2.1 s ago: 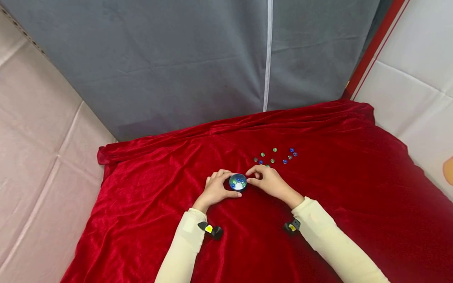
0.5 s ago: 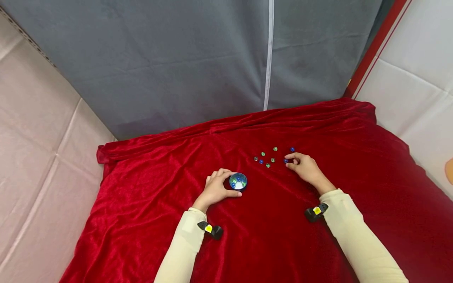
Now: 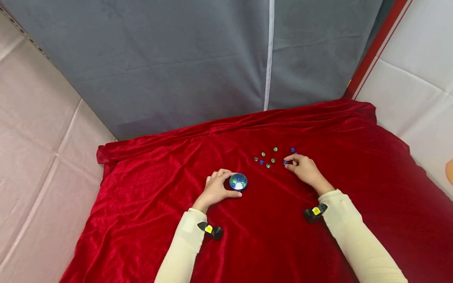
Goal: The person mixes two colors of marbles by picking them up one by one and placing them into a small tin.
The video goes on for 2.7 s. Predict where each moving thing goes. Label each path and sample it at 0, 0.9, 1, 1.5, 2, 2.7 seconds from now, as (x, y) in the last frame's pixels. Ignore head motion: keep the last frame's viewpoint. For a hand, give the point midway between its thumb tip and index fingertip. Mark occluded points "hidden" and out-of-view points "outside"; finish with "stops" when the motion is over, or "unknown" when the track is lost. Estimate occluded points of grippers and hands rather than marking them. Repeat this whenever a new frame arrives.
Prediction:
blue glass marble: (285, 162) (283, 163) (281, 163) (265, 164) (248, 175) (242, 179)
right hand: (287, 164) (284, 164) (282, 164) (265, 166) (248, 178) (242, 182)

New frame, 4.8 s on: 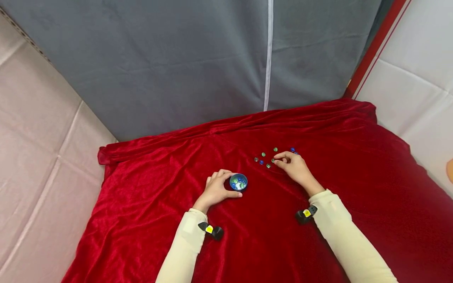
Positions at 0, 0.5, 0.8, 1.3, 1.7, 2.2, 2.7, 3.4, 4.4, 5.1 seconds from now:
green glass marble: (291, 157) (291, 157) (291, 157) (291, 157) (292, 156) (292, 157) (290, 157) (273, 159) (243, 179) (241, 182)
right hand: (275, 161) (285, 157) (291, 156) (291, 157) (293, 157) (293, 158) (292, 157) (275, 159) (243, 181) (241, 183)

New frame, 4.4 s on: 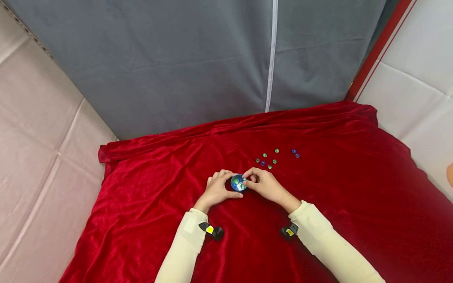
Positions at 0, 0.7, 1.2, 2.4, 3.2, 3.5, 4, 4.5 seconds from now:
right hand: (244, 182) (242, 184) (244, 180) (287, 157) (301, 156) stops

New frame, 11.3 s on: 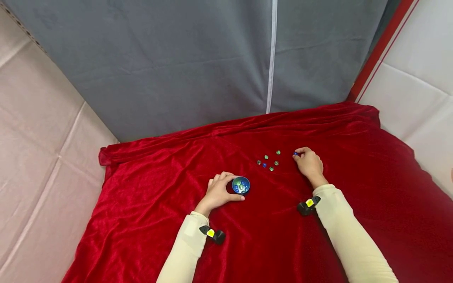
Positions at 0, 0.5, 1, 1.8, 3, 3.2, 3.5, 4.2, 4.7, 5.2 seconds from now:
blue glass marble: (295, 153) (292, 155) (273, 164) (245, 182) hidden hidden hidden hidden hidden hidden
right hand: (297, 153) (293, 156) (273, 165) (244, 185) (252, 179) (259, 174) (268, 170) (272, 170) stops

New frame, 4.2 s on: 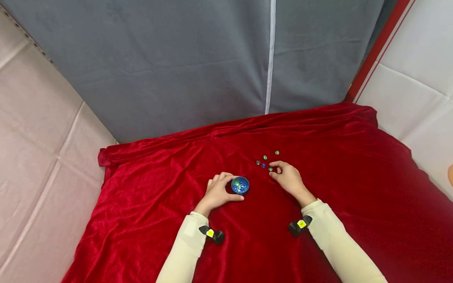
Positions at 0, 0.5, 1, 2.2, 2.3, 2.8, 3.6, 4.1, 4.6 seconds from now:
green glass marble: (270, 169) (270, 170) (270, 169) (247, 178) (246, 179) (243, 184) hidden hidden hidden
right hand: (271, 170) (271, 171) (271, 170) (246, 181) (245, 182) (241, 187) (246, 180) (265, 166) (276, 163)

